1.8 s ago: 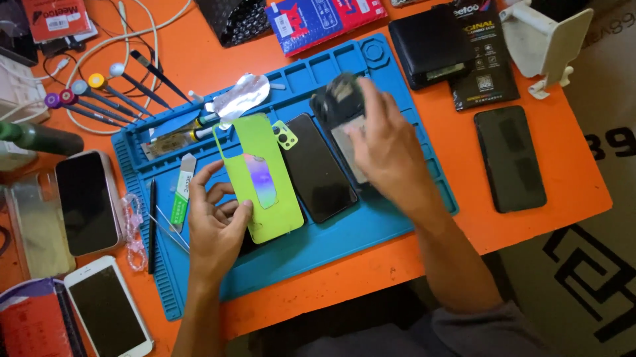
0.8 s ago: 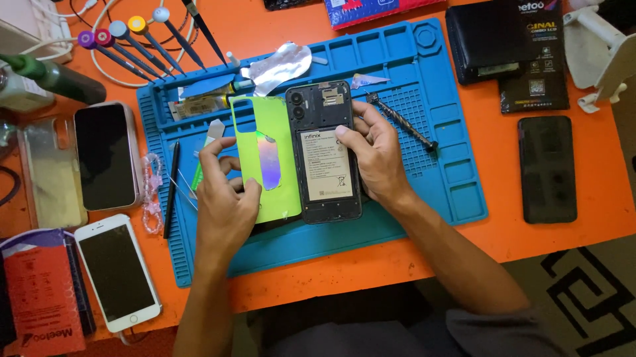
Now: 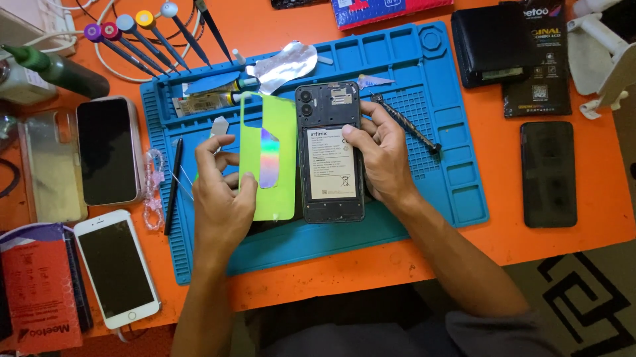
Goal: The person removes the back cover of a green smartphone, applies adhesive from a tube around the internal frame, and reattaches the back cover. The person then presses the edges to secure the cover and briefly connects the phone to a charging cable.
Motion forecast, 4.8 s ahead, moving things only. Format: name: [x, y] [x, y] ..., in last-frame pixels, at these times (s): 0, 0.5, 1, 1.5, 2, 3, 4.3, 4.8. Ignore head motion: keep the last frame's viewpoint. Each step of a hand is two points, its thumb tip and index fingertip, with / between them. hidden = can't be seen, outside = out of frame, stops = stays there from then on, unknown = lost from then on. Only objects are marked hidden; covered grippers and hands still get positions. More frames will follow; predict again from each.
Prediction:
lime green phone back cover: [268, 159] [251, 143] [245, 140] [246, 142] [246, 147] [249, 143] [325, 153] [300, 148]
smartphone with exposed battery: [330, 153] [329, 158] [335, 168] [334, 166] [331, 168] [359, 147] [340, 153] [345, 164]
left hand: [248, 179]/[232, 135] [236, 181]/[228, 132] [259, 170]/[249, 128] [255, 164]/[252, 128] [250, 163]/[255, 132] [273, 172]/[241, 124] [359, 192]/[318, 141] [319, 179]/[288, 128]
right hand: [344, 127]/[341, 107] [342, 131]/[339, 111] [344, 131]/[348, 116] [360, 130]/[353, 108] [351, 134]/[349, 104] [371, 123]/[373, 88] [348, 140]/[355, 95] [369, 119]/[357, 87]

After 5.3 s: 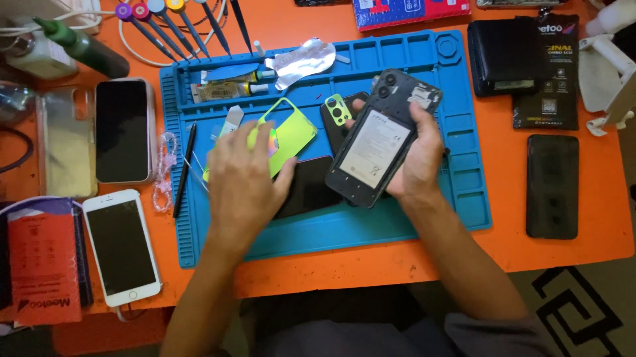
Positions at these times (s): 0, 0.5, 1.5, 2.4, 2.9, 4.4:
lime green phone back cover: [276, 144] [258, 138] stops
smartphone with exposed battery: [382, 139] [384, 145] [332, 187] [344, 187] [341, 191] [334, 186]
small green camera lens cover: [338, 109] [342, 109] [293, 154] [280, 151] stops
yellow T-7000 glue tube: [221, 91] [221, 91] [221, 91] [209, 82] [308, 132] [319, 155]
small white glue cap: [259, 88] [259, 88] [259, 88] hidden hidden [279, 158]
left hand: [293, 159]/[271, 126] [346, 123]/[329, 91] [290, 154]/[286, 137] [253, 98]/[258, 91] [293, 139]/[295, 130] [274, 139]/[273, 179]
right hand: [418, 103]/[379, 96] [401, 106]/[389, 100] [320, 162]/[328, 118] [338, 154]/[326, 147] [346, 141]/[324, 138] [335, 140]/[338, 159]

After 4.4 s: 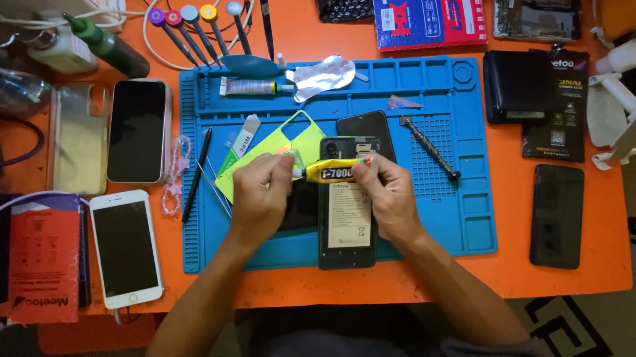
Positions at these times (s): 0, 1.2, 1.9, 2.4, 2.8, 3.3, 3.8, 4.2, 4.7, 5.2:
smartphone with exposed battery: [348, 203] [347, 205] [346, 206] [342, 217] [342, 219] [340, 222] [340, 225] [340, 226] [340, 226] [343, 204]
yellow T-7000 glue tube: [336, 172] [253, 154] [260, 154] [272, 163] [266, 161] [276, 168] [277, 171] [278, 173] [276, 172] [262, 162]
small white glue cap: [297, 173] [285, 166] stops
left hand: [293, 153]/[288, 192] [260, 148]/[254, 114] [293, 162]/[290, 154] [305, 158]/[302, 144] [297, 157]/[295, 146] [299, 159]/[302, 148] [298, 162]/[302, 154] [300, 162]/[304, 155] [299, 160]/[301, 154] [295, 153]/[294, 147]
right hand: [352, 159]/[353, 176] [342, 175]/[337, 149] [352, 171]/[364, 120] [348, 179]/[354, 142] [346, 181]/[349, 142] [344, 186]/[345, 146] [341, 186]/[342, 148] [340, 188]/[341, 149] [339, 188]/[339, 149] [361, 169]/[362, 133]

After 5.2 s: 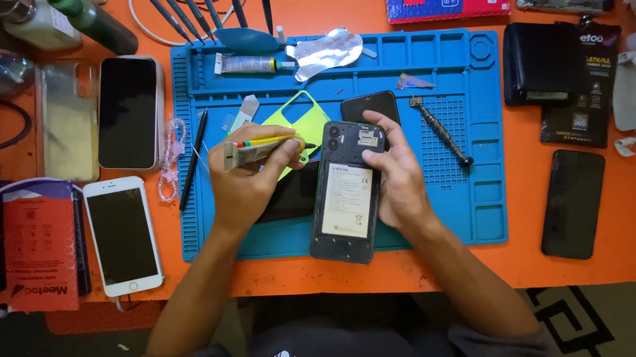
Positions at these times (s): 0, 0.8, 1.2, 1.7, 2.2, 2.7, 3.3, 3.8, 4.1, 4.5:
smartphone with exposed battery: [348, 192] [338, 194] [338, 195] [339, 195] [334, 192] [357, 165] [372, 149] [370, 151] [370, 152] [370, 161]
yellow T-7000 glue tube: [261, 149] [292, 165] [288, 166] [288, 160] [306, 162] [321, 196] [302, 208] [281, 199] [273, 194] [235, 148]
left hand: [298, 138]/[296, 131] [311, 153]/[313, 139] [307, 153]/[308, 139] [311, 151]/[311, 141] [323, 155]/[329, 141] [348, 183]/[354, 181] [331, 203]/[339, 189] [306, 191]/[314, 172] [299, 187]/[305, 169] [276, 142]/[275, 127]
right hand: [368, 155]/[369, 116] [384, 140]/[362, 115] [381, 143]/[361, 118] [382, 143]/[363, 117] [394, 133]/[361, 114] [437, 120]/[399, 96] [448, 112]/[422, 89] [444, 113]/[418, 90] [443, 112]/[419, 91] [407, 125]/[408, 92]

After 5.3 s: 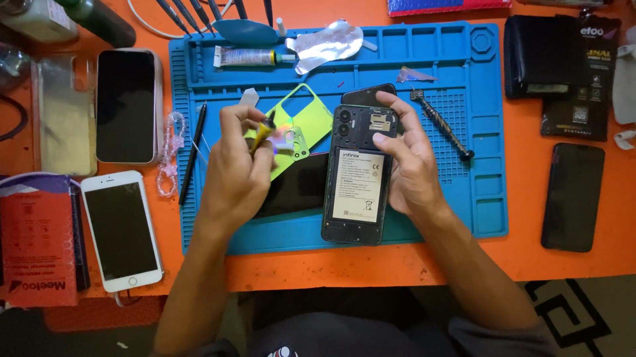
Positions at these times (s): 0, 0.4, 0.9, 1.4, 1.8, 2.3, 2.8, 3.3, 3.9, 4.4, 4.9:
smartphone with exposed battery: [360, 175] [356, 178] [347, 184] [339, 184] [345, 179] [346, 179] [345, 179] [345, 179] [346, 178] stops
yellow T-7000 glue tube: [261, 134] [269, 146] [282, 152] [291, 161] [303, 156] [303, 157] [303, 157] [303, 157] [303, 157] hidden hidden
small white glue cap: [284, 146] [297, 148] [316, 151] [335, 155] [346, 155] stops
left hand: [266, 147]/[264, 115] [276, 152]/[275, 137] [313, 148]/[316, 143] [334, 155]/[337, 139] [319, 155]/[319, 128] [317, 157]/[320, 130] [316, 156]/[319, 130] [315, 157]/[318, 131] [314, 157]/[317, 131] stops
right hand: [378, 138]/[382, 93] [375, 141]/[379, 97] [351, 157]/[359, 109] [341, 163]/[335, 151] [342, 163]/[350, 154] [341, 166]/[351, 154] [341, 167]/[350, 155] [341, 168]/[350, 158] [341, 167]/[350, 157] [342, 168]/[350, 160] [349, 166]/[355, 156]

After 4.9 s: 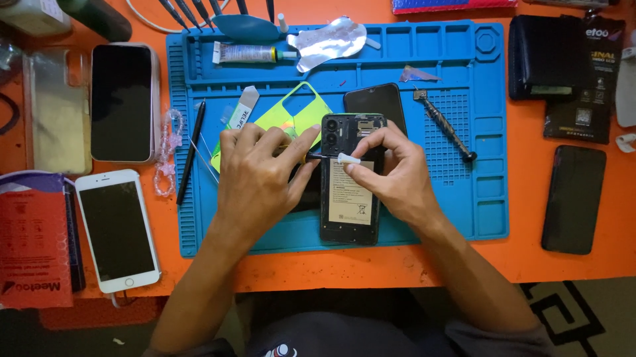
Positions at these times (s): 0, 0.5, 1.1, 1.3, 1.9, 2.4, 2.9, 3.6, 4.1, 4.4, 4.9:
lime green phone back cover: [274, 122] [274, 122] [274, 122] [274, 122] [274, 122] [274, 122] [274, 122] [274, 122] [274, 122] [248, 130] [241, 129]
small green camera lens cover: hidden hidden hidden hidden hidden hidden hidden [284, 148] [284, 148] [269, 146] [299, 130]
small white glue cap: [349, 159] [351, 160] [351, 161] [350, 161] [350, 161] [345, 164] [346, 164] [273, 113] [220, 76] stops
left hand: [311, 159]/[318, 131] [317, 159]/[320, 140] [318, 159]/[319, 142] [317, 161]/[322, 141] [316, 160]/[321, 140] [330, 166]/[338, 147] [334, 160]/[346, 140] [236, 109]/[214, 67] [287, 150]/[275, 118] [281, 149]/[270, 121] [299, 143]/[302, 110]
right hand: [350, 167]/[357, 157] [356, 166]/[358, 155] [358, 166]/[359, 155] [356, 167]/[357, 156] [356, 167]/[357, 156] [340, 167]/[343, 156] [352, 152]/[352, 170] [381, 138]/[383, 95] [376, 140]/[376, 100] [369, 146]/[375, 103] [365, 147]/[371, 105]

